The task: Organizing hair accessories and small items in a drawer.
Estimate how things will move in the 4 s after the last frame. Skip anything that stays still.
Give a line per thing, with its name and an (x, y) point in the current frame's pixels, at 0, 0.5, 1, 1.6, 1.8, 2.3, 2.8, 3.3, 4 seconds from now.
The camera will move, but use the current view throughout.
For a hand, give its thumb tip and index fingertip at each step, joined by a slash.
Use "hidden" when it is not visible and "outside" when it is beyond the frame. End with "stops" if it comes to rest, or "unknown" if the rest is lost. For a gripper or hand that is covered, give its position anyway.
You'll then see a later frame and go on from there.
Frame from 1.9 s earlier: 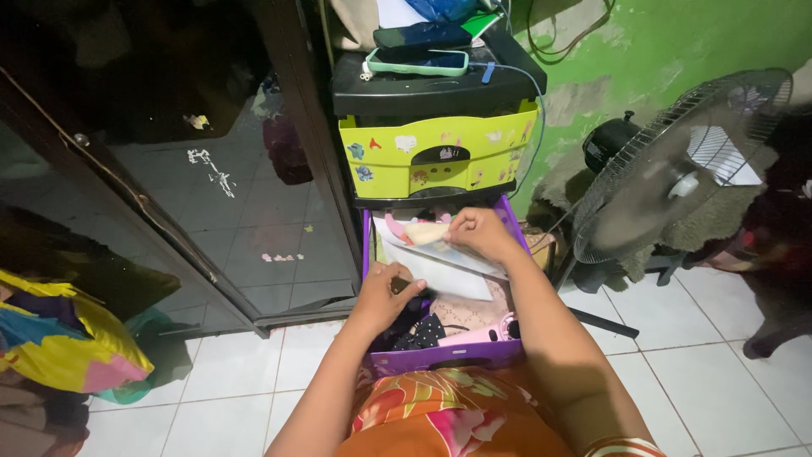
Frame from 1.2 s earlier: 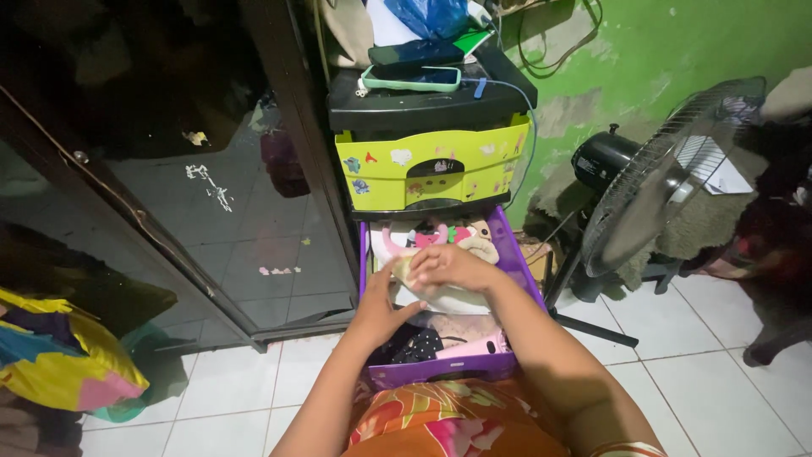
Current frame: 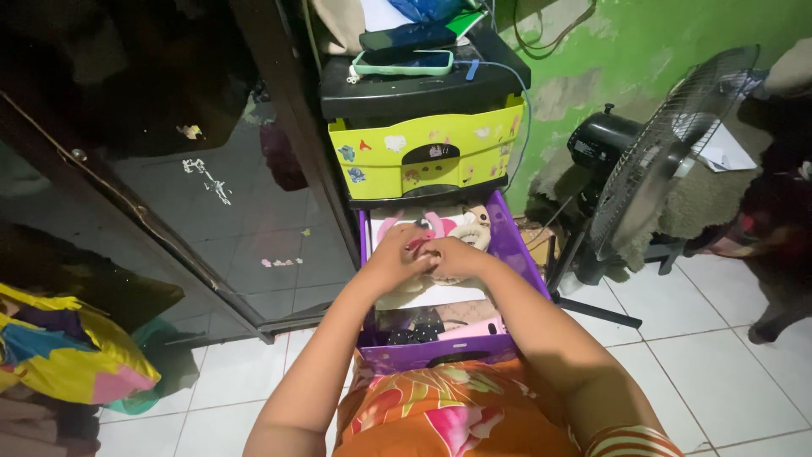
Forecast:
pink headband with plush burger: (414, 237) (415, 254) (412, 253) (413, 259) (415, 256) (420, 260) (416, 267) (431, 256) (437, 250)
beige headband with pink bear: (467, 236) (461, 245) (454, 238) (464, 281) stops
left hand: (434, 264)/(425, 234) (425, 295)/(417, 251) (417, 284)/(421, 247) (417, 262)/(422, 255) (417, 267)/(419, 261) (420, 269)/(420, 249) (416, 261)/(412, 242) (410, 255)/(397, 228) (395, 246)/(395, 235)
right hand: (427, 273)/(418, 257) (436, 277)/(438, 248) (438, 244)/(441, 229) (422, 234)/(436, 246) (426, 228)/(431, 236) (439, 215)/(435, 219) (439, 224)/(437, 227) (467, 223)/(453, 206) (451, 212)/(438, 204)

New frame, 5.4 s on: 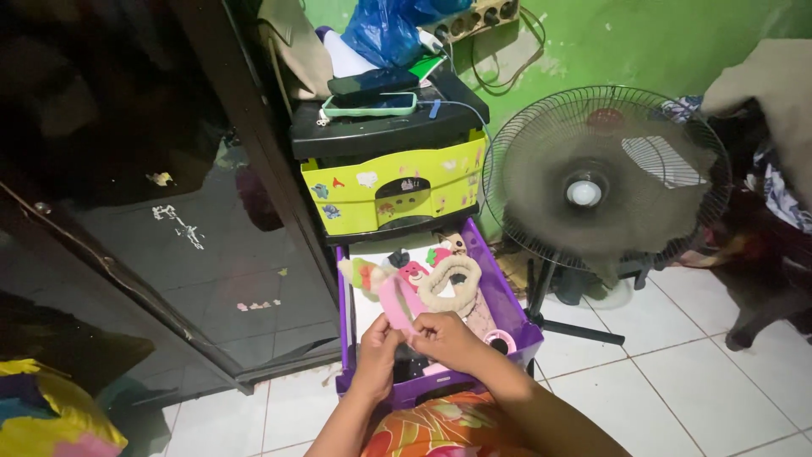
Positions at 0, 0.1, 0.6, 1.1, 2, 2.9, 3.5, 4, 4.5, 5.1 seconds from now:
pink headband with plush burger: (387, 291) (383, 286) (379, 284) (375, 283) (382, 275) (409, 279) (387, 268) (396, 282) (412, 282) (412, 282)
pink handheld fan: (495, 344) (495, 344) (495, 344) (495, 344) (495, 344) (495, 344) (470, 367) (446, 278) (370, 331) (381, 357)
left hand: (403, 331)/(408, 317) (405, 332)/(407, 317) (407, 337)/(407, 324) (411, 331)/(411, 321) (399, 329)/(399, 315) (405, 326)/(407, 310) (392, 319)/(392, 303) (415, 331)/(394, 295) (374, 311)/(378, 295) (402, 326)/(389, 298)
right hand: (409, 342)/(413, 344) (412, 339)/(413, 343) (416, 336)/(411, 341) (416, 335)/(410, 327) (447, 286)/(444, 275) (441, 333)/(437, 330) (436, 335)/(437, 325) (486, 236)/(472, 234) (436, 296)/(434, 277) (407, 348)/(402, 327)

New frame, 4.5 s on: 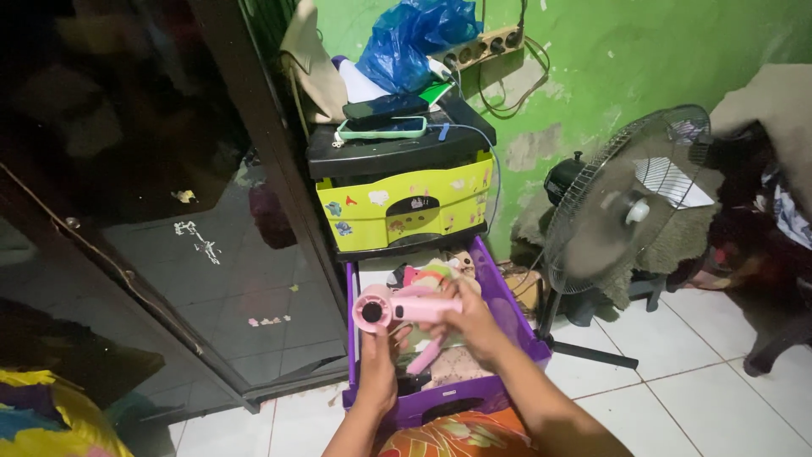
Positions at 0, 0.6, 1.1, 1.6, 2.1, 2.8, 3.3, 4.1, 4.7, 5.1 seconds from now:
pink handheld fan: (398, 308) (411, 330) (407, 331) (401, 328) (398, 325) (398, 322) (395, 318) (388, 321) (396, 332) (406, 318)
left hand: (384, 322)/(388, 307) (411, 336)/(398, 310) (408, 336)/(395, 308) (401, 333)/(398, 318) (389, 328)/(398, 324) (399, 331)/(399, 327) (396, 332)/(396, 321) (383, 330)/(382, 316) (401, 334)/(392, 321) (401, 335)/(373, 309)
right hand: (445, 307)/(443, 288) (416, 358)/(411, 338) (419, 346)/(417, 337) (420, 351)/(424, 355) (420, 363)/(425, 357) (425, 356)/(425, 358) (431, 332)/(427, 339) (419, 349)/(426, 349) (420, 377)/(421, 352) (433, 353)/(431, 344)

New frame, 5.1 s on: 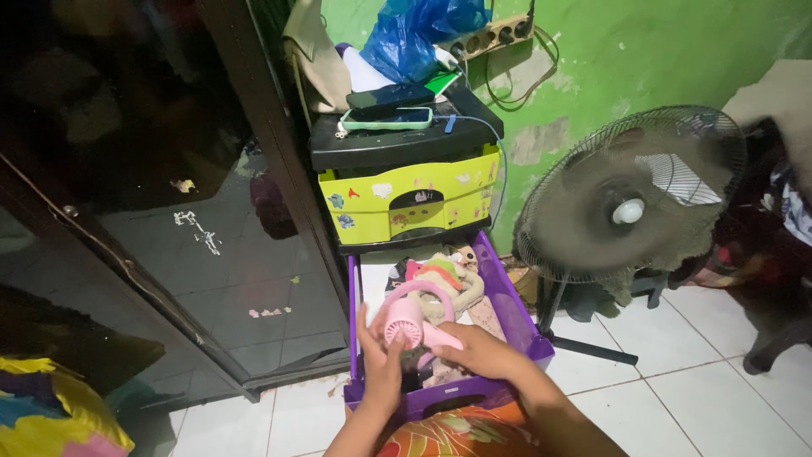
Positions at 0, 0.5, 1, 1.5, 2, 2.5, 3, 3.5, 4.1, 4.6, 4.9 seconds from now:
pink headband with plush burger: (425, 287) (425, 287) (425, 287) (425, 287) (425, 287) (425, 287) (413, 285) (413, 288) (404, 286) (392, 280) (394, 292)
beige headband with pink bear: (463, 289) (463, 289) (463, 289) (463, 289) (463, 289) (463, 289) (447, 291) (453, 296) (451, 290) (448, 262) (455, 269)
pink handheld fan: (415, 329) (413, 353) hidden hidden hidden hidden hidden hidden hidden hidden hidden
left hand: (403, 332)/(375, 305) (435, 354)/(380, 316) (440, 352)/(386, 310) (441, 353)/(390, 311) (440, 353)/(391, 309) (439, 354)/(393, 306) (439, 351)/(397, 302) (442, 355)/(418, 310) (434, 355)/(420, 326) (404, 351)/(413, 317) (410, 342)/(406, 312)
right hand: (435, 351)/(434, 341) (441, 384)/(432, 377) (433, 380)/(436, 370) (424, 376)/(422, 373) (468, 293)/(469, 284) (460, 277)/(461, 260) (456, 265)/(455, 251) (451, 300)/(457, 270) (444, 260)/(436, 251) (464, 230)/(462, 225) (463, 227)/(461, 226)

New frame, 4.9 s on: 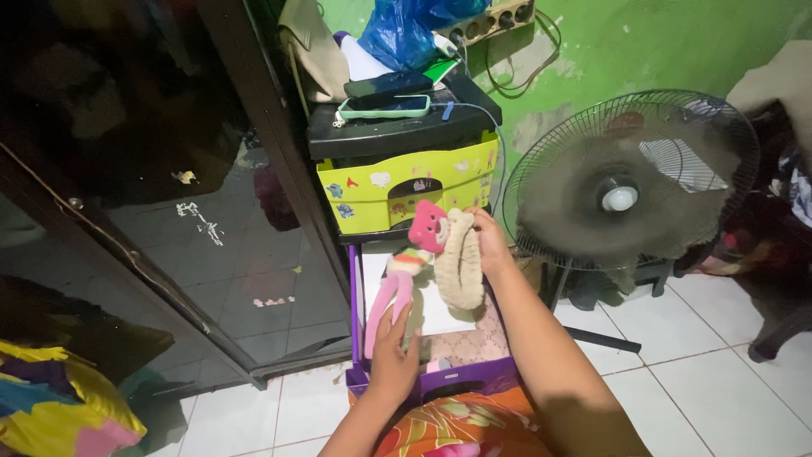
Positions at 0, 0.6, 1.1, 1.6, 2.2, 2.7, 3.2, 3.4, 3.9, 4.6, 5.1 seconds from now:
pink headband with plush burger: (397, 281) (392, 282) (412, 300) stops
beige headband with pink bear: (454, 254) (475, 228) (468, 294) (415, 327) (388, 330) (419, 311) (466, 342) (464, 342) (489, 248) (456, 250) (473, 263)
left hand: (414, 331)/(410, 301) (443, 350)/(409, 304) (449, 353)/(428, 315) (420, 331)/(420, 311) (368, 290)/(361, 272) (393, 311)/(368, 272) (448, 346)/(440, 330) (451, 350)/(442, 333) (455, 358)/(443, 323) (452, 355)/(450, 336) (454, 367)/(453, 346)
right hand: (468, 215)/(466, 214) (498, 211)/(517, 198) (494, 266)/(503, 210) (424, 326)/(407, 280) (396, 333)/(391, 316) (439, 301)/(436, 292) (475, 337)/(469, 331) (477, 343)/(469, 335) (491, 248)/(496, 218) (461, 242)/(465, 227) (408, 321)/(396, 289)

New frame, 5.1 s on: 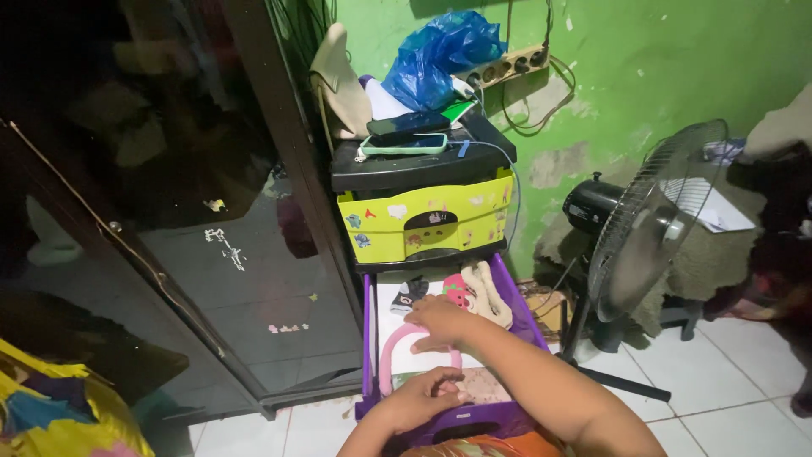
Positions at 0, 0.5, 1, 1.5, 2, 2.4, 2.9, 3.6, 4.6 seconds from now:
pink headband with plush burger: (417, 333) (418, 324) (412, 294) (425, 332) (434, 299) (430, 310) stops
small pink hair accessory: hidden hidden hidden hidden hidden hidden (405, 422) (435, 337) (427, 339)
left hand: (462, 400)/(461, 379) (462, 404)/(463, 385) (467, 413)/(463, 410) (467, 415)/(464, 413) (465, 410)/(461, 410) (462, 407)/(464, 402) (415, 348)/(405, 326) (419, 348)/(408, 320) (427, 365)/(404, 319)
right hand: (416, 352)/(404, 320) (415, 327)/(414, 316) (430, 276)/(434, 271) (431, 315)/(436, 321) (406, 331)/(401, 322) (420, 393)/(405, 389) (434, 430)/(420, 421) (472, 358)/(461, 346) (455, 361)/(454, 356)

